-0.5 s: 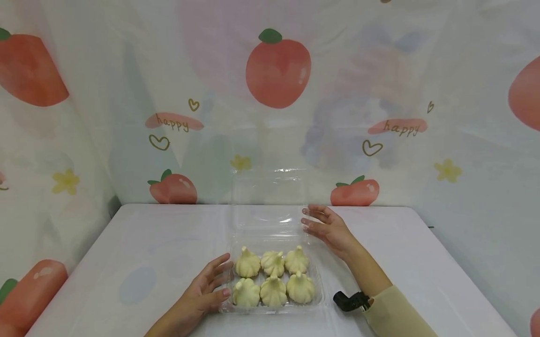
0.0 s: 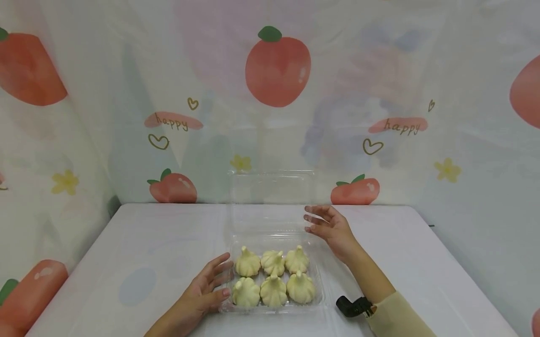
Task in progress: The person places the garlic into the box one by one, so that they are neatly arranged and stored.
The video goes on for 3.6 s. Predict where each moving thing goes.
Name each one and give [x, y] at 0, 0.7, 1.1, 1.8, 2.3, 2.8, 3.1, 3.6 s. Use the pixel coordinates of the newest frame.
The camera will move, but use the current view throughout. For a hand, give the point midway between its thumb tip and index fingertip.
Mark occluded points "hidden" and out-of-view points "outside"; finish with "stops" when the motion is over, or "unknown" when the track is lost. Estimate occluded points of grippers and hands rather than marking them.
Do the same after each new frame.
clear plastic clamshell box: [272, 262] [273, 264] [273, 268] [274, 273] [274, 274] [273, 273] [273, 272] hidden
left hand: [239, 267] [238, 265] [229, 254] [236, 268] [237, 267] [233, 273] [241, 310] unknown
right hand: [320, 218] [323, 229] [327, 241] [330, 259] [336, 278] [331, 281] [331, 282] unknown

